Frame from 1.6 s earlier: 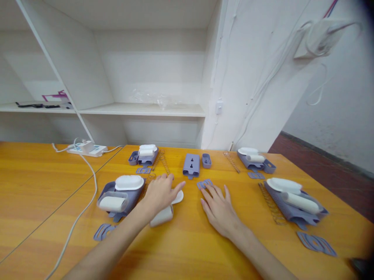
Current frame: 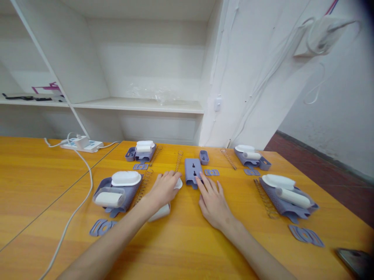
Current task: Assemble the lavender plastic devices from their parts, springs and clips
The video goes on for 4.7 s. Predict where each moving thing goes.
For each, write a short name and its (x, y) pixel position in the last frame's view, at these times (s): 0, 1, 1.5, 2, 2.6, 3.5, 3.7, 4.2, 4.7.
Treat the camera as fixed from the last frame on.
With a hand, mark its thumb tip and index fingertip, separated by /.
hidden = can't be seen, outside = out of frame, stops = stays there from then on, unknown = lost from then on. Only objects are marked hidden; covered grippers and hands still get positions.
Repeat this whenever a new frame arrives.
lavender device body with keyhole slots: (193, 171) (195, 171) (195, 171) (196, 168) (195, 188) stops
white roller: (161, 212) (198, 205) (213, 192) (224, 191) (214, 187) (211, 188) (210, 187) (209, 190) (212, 188)
clear plastic cap: (161, 211) (182, 189) (170, 197) (156, 207) stops
white oval brush: (177, 184) (168, 184) (163, 183) stops
left hand: (177, 187)/(181, 178) (178, 182)/(174, 179) (179, 191)/(176, 181) (208, 173)/(194, 165) (196, 203)/(198, 178) (196, 203)/(200, 176) (195, 201)/(199, 175) (195, 202)/(199, 177) (198, 200)/(200, 175)
right hand: (205, 198)/(196, 178) (201, 196)/(193, 194) (214, 189)/(213, 178) (224, 185)/(224, 178) (214, 181)/(214, 177) (210, 183)/(208, 178) (206, 192)/(208, 177) (202, 201)/(206, 182) (202, 199)/(213, 175)

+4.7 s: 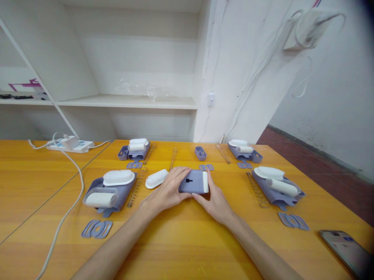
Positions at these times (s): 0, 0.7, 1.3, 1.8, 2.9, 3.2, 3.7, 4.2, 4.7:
lavender device body with keyhole slots: (189, 182) (180, 165) (178, 166) (188, 172) (192, 177) (193, 179) (193, 179) (193, 180) (194, 182)
white roller: (206, 182) (195, 158) (190, 161) (201, 169) (206, 176) (209, 180) (209, 177) (207, 170) (208, 174)
clear plastic cap: (149, 204) (149, 204) (159, 214) (205, 186) (209, 176) (210, 180) (210, 177) (208, 170) (209, 174)
left hand: (192, 194)/(194, 170) (186, 177)/(179, 154) (183, 177)/(175, 150) (191, 185)/(187, 156) (194, 191)/(195, 162) (197, 193)/(198, 163) (196, 192)/(197, 163) (197, 192)/(199, 164) (199, 196)/(199, 167)
right hand: (196, 194)/(207, 169) (205, 186)/(200, 186) (165, 223)/(166, 218) (205, 183)/(211, 175) (208, 164)/(203, 167) (206, 165)/(202, 167) (208, 166)/(203, 168) (204, 166)/(201, 168) (202, 172)/(203, 169)

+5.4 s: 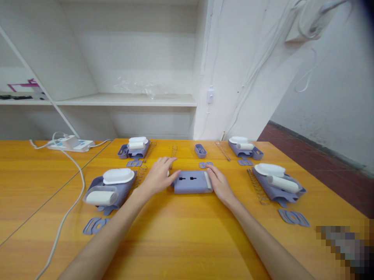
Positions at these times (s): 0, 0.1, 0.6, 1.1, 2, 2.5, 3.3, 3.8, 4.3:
white oval brush: (162, 172) (163, 172) (175, 161) (179, 166) (187, 176) (187, 177) (187, 179) stops
left hand: (179, 172)/(178, 160) (168, 174)/(166, 161) (178, 156)/(171, 150) (177, 154)/(174, 164) (187, 185)/(188, 170) (182, 184)/(186, 173) (183, 186)/(183, 177) (182, 186)/(178, 176) (184, 196)/(180, 175)
right hand: (209, 169)/(204, 166) (209, 169)/(204, 166) (212, 168)/(208, 165) (205, 173)/(205, 163) (192, 183)/(187, 169) (191, 186)/(191, 169) (192, 187)/(193, 173) (191, 194)/(197, 163) (190, 193)/(195, 164)

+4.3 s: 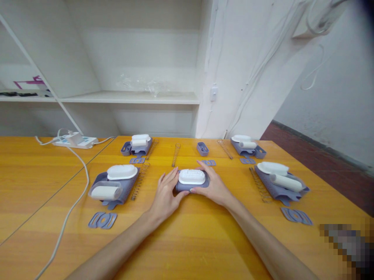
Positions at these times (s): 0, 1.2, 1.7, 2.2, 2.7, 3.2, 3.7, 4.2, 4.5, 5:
lavender device body with keyhole slots: (192, 186) (192, 184) (192, 184) (192, 184) (192, 184) (192, 184) (194, 185) (184, 165) stops
white roller: (210, 178) (210, 178) (210, 178) (210, 178) (210, 178) (210, 178) (210, 179) (195, 158) stops
clear plastic cap: (212, 181) (212, 181) (212, 181) (212, 181) (212, 181) (212, 181) (212, 181) (197, 158) stops
white oval brush: (192, 177) (191, 176) (191, 176) (191, 176) (191, 176) (191, 176) (192, 176) (181, 159) stops
long metal spring: (176, 154) (176, 154) (176, 154) (176, 154) (176, 151) (186, 148) (205, 158) (206, 171) (216, 176) (232, 173)
flat lavender clip plate: (209, 163) (209, 163) (209, 163) (209, 163) (209, 163) (209, 163) (208, 162) (209, 172) (207, 173) (205, 185)
left hand: (186, 192)/(183, 172) (183, 183)/(178, 165) (175, 168)/(166, 177) (172, 168)/(163, 180) (172, 165)/(166, 177) (181, 157)/(179, 160) (190, 193)/(192, 167) (184, 170)/(179, 154) (195, 181)/(195, 175) (201, 191)/(199, 189)
right hand: (192, 190)/(198, 162) (207, 156)/(204, 151) (208, 154)/(206, 147) (209, 153)/(208, 145) (214, 148)/(213, 147) (207, 158)/(209, 143) (207, 163)/(207, 163) (214, 175)/(209, 174) (213, 180)/(205, 176) (219, 165)/(212, 172)

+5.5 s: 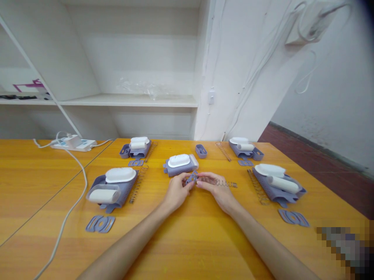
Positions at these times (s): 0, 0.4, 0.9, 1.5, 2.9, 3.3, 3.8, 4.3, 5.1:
long metal spring: (217, 182) (219, 178) (218, 176) (213, 180) (210, 180) (207, 179) (209, 183) (210, 182) (213, 181)
left hand: (196, 183)/(195, 178) (199, 182)/(192, 171) (198, 182)/(189, 170) (197, 183)/(191, 168) (197, 184)/(194, 170) stops
right hand: (199, 182)/(197, 175) (199, 175)/(200, 171) (200, 176)/(203, 169) (197, 183)/(197, 176) (197, 183)/(196, 176) (196, 182)/(196, 176) stops

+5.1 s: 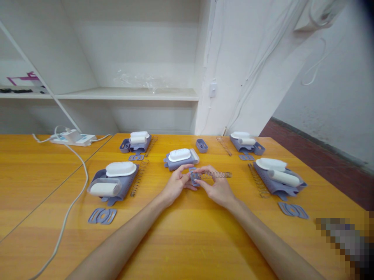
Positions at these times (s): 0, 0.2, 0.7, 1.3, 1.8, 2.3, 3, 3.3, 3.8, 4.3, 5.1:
long metal spring: (214, 175) (210, 170) (208, 171) (211, 171) (210, 170) (213, 168) (213, 168) (211, 168) (192, 158) (194, 162) (200, 178)
left hand: (194, 172)/(194, 166) (196, 173)/(194, 167) (196, 175)/(194, 164) (199, 178)/(194, 162) (199, 178)/(194, 163) (198, 178)/(194, 163) (198, 177)/(195, 163) (199, 178)/(196, 166) (194, 176)/(193, 164) stops
right hand: (198, 179)/(197, 173) (197, 177)/(198, 171) (197, 177)/(198, 170) (198, 176)/(200, 170) (197, 177)/(199, 170) (197, 176)/(200, 170) (197, 175)/(200, 170) (196, 177)/(199, 171) (198, 174)/(200, 178) (197, 177)/(199, 180) (196, 178)/(196, 182)

